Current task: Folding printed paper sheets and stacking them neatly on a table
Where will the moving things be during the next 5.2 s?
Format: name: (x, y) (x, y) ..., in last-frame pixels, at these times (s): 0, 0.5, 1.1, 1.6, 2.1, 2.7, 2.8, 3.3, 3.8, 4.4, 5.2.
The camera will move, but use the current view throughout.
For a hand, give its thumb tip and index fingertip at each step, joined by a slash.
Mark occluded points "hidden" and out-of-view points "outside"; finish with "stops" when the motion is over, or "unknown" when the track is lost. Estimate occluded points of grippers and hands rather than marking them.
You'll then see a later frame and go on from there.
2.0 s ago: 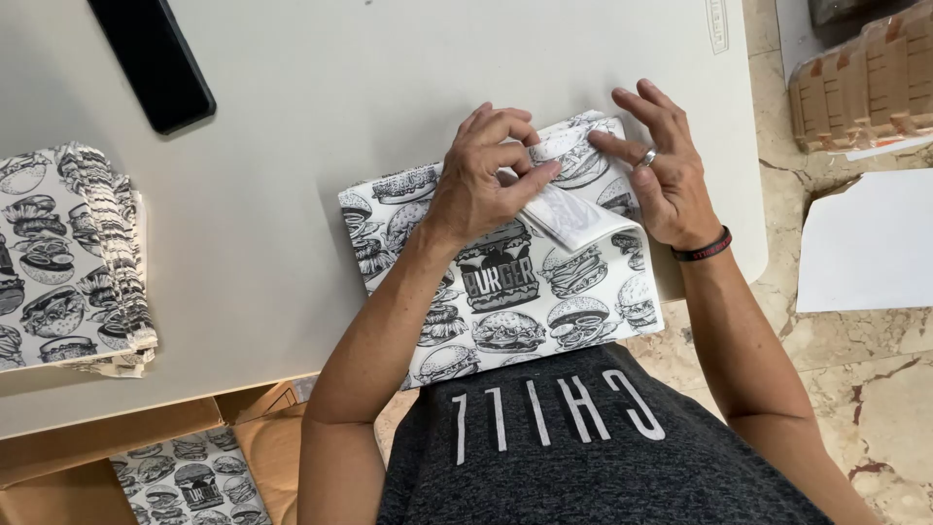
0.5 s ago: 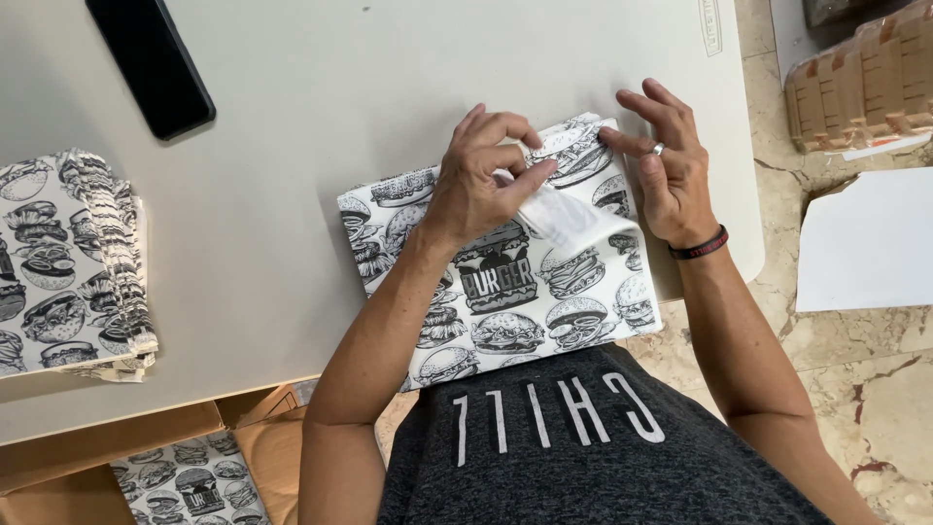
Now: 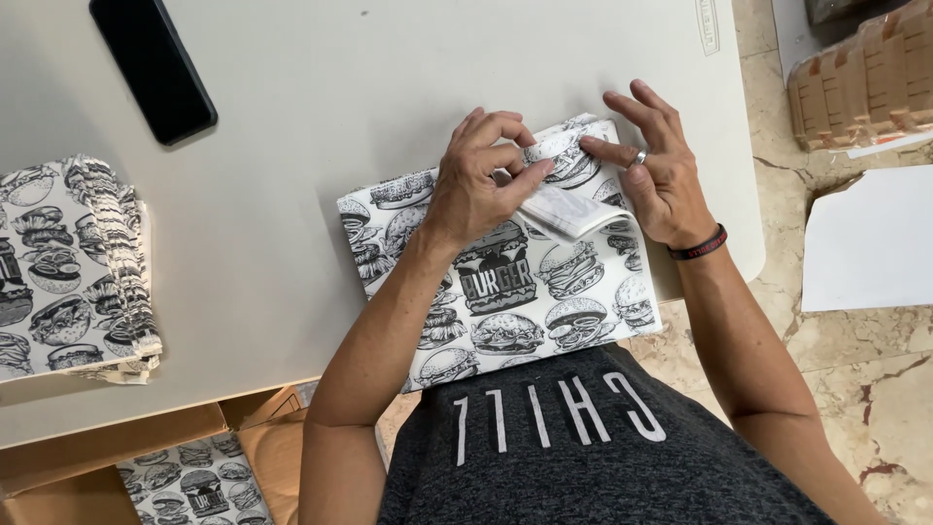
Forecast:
left hand: (548, 170)/(521, 187) (544, 174)/(516, 189) (556, 188)/(563, 174) (540, 204)/(544, 203) (521, 165)/(546, 160) (544, 188)/(533, 195) (544, 189)/(527, 197) (544, 179)/(539, 179) (534, 161)/(539, 173) (550, 176)/(524, 195) (547, 175)/(525, 199)
right hand: (634, 168)/(586, 143) (607, 170)/(610, 173) (592, 179)/(614, 194) (605, 160)/(613, 167) (622, 232)/(573, 219) (625, 172)/(591, 138) (620, 175)/(586, 142) (610, 169)/(613, 165) (637, 181)/(599, 177) (615, 167)/(584, 137) (632, 162)/(599, 139)

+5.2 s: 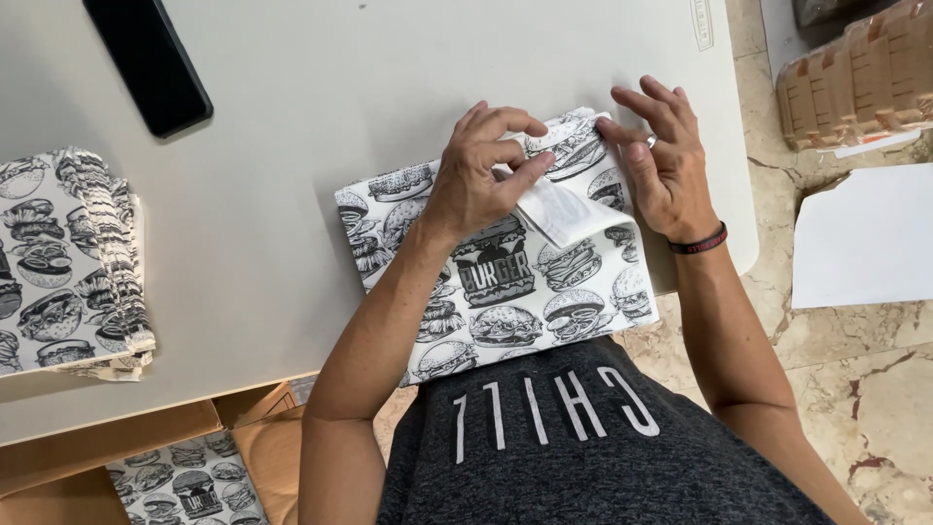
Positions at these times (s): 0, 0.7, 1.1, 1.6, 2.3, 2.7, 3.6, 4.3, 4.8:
left hand: (548, 163)/(526, 187) (541, 153)/(530, 136) (550, 160)/(519, 183) (547, 158)/(524, 138) (549, 161)/(523, 178) (543, 153)/(522, 179) (545, 154)/(523, 137) (550, 160)/(521, 176) (550, 160)/(519, 179)
right hand: (633, 149)/(599, 128) (660, 146)/(606, 123) (631, 147)/(591, 128) (674, 143)/(614, 109) (635, 149)/(587, 132) (655, 142)/(602, 125) (667, 142)/(608, 122) (657, 147)/(604, 119) (606, 162)/(613, 168)

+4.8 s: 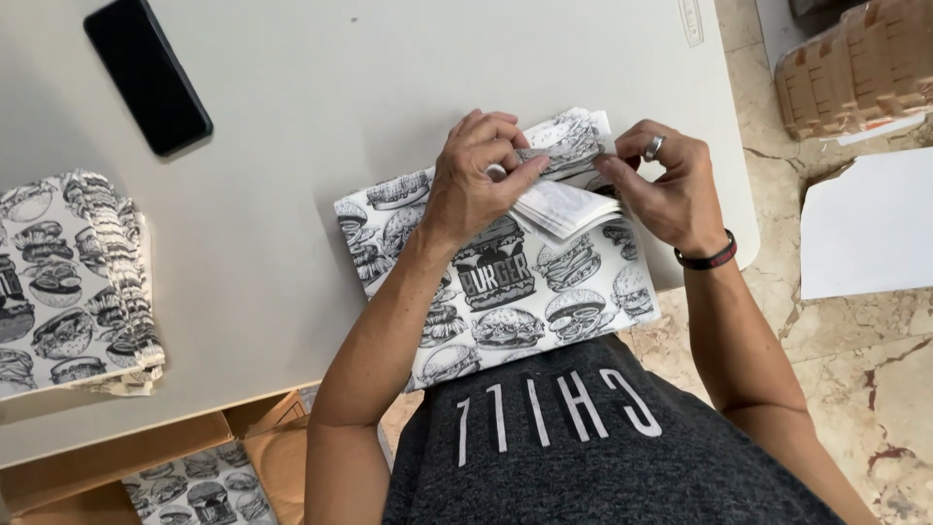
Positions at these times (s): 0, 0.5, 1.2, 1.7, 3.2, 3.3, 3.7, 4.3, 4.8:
left hand: (544, 163)/(514, 183) (549, 173)/(551, 157) (536, 171)/(539, 157) (529, 178)/(548, 130) (539, 162)/(518, 185) (539, 163)/(518, 183) (540, 162)/(519, 182) (540, 163)/(517, 184) (545, 166)/(519, 175)
right hand: (600, 163)/(607, 168) (580, 169)/(601, 179) (588, 161)/(607, 176) (624, 171)/(585, 185) (635, 150)/(598, 120) (632, 149)/(592, 127) (630, 159)/(578, 138) (636, 144)/(591, 130) (656, 148)/(605, 118)

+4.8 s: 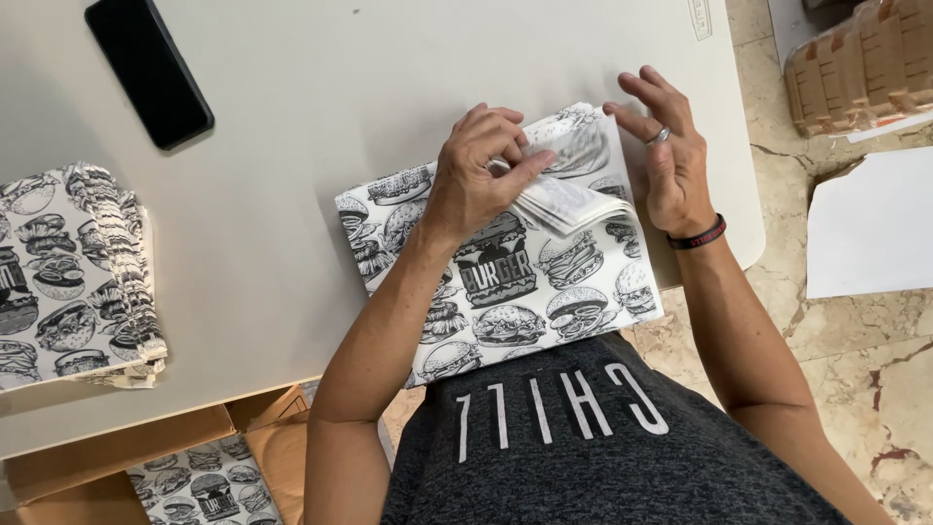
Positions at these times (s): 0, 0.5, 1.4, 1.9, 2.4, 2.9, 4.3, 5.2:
left hand: (547, 162)/(520, 171) (545, 158)/(514, 183) (545, 156)/(518, 179) (537, 148)/(519, 166) (542, 153)/(515, 179) (543, 153)/(514, 179) (555, 171)/(555, 158) (554, 170)/(555, 162)
right hand: (659, 144)/(608, 113) (637, 147)/(593, 127) (640, 146)/(590, 128) (665, 142)/(603, 122) (644, 140)/(594, 127) (636, 147)/(586, 131) (587, 164)/(608, 168) (589, 166)/(605, 165)

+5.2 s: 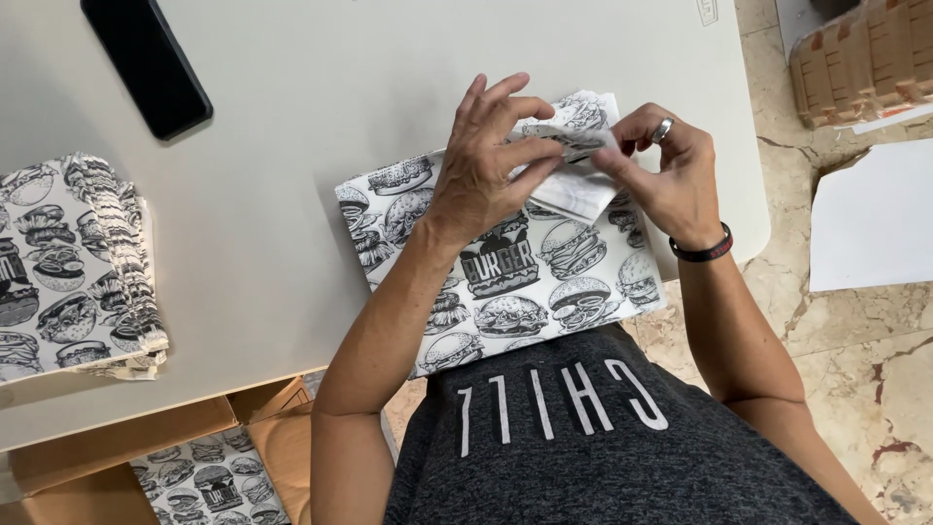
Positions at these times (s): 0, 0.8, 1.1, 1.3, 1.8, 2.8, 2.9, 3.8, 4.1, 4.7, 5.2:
left hand: (558, 158)/(559, 150) (552, 163)/(567, 137) (560, 164)/(560, 152) (561, 168)/(555, 166) (534, 145)/(547, 91) (544, 167)/(528, 180) (548, 172)/(537, 181) (551, 164)/(530, 163) (556, 171)/(541, 145) (554, 164)/(527, 174) (555, 153)/(539, 143)
right hand: (594, 152)/(610, 152) (599, 132)/(601, 140) (591, 147)/(602, 155) (615, 134)/(607, 144) (623, 175)/(588, 159) (626, 134)/(595, 107) (627, 135)/(594, 109) (647, 139)/(602, 102) (668, 130)/(618, 95) (637, 135)/(596, 110) (664, 132)/(607, 94)

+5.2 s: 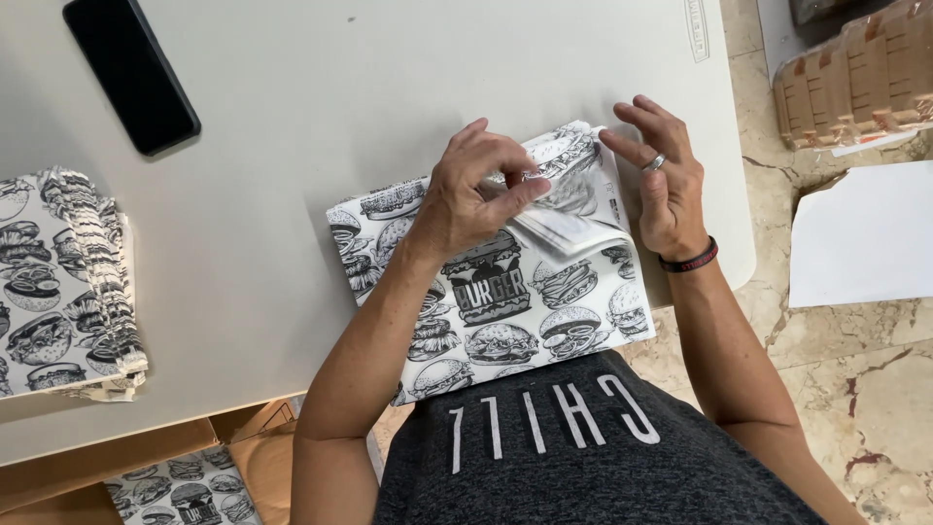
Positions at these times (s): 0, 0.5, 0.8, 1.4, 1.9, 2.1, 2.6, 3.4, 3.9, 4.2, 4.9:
stack of burger-print paper sheets: (491, 270) (487, 265) (494, 271) (493, 274) (489, 278) (489, 275) (482, 234) (477, 277) (484, 277) (485, 273) (486, 282)
left hand: (548, 190)/(533, 178) (548, 185)/(521, 201) (543, 194)/(516, 210) (550, 198)/(518, 214) (534, 209)/(524, 206) (533, 203)/(523, 202) (538, 174)/(516, 179) (524, 195)/(515, 197) (528, 199)/(520, 202) (538, 220)/(530, 211) (533, 215)/(530, 203)
right hand: (656, 177)/(600, 133) (633, 188)/(589, 144) (633, 187)/(592, 146) (624, 168)/(595, 142) (746, 306)/(750, 191) (682, 308)/(668, 316) (616, 275)/(616, 280) (816, 314)/(804, 300) (615, 165)/(593, 117) (610, 176)/(582, 144) (641, 176)/(595, 130)

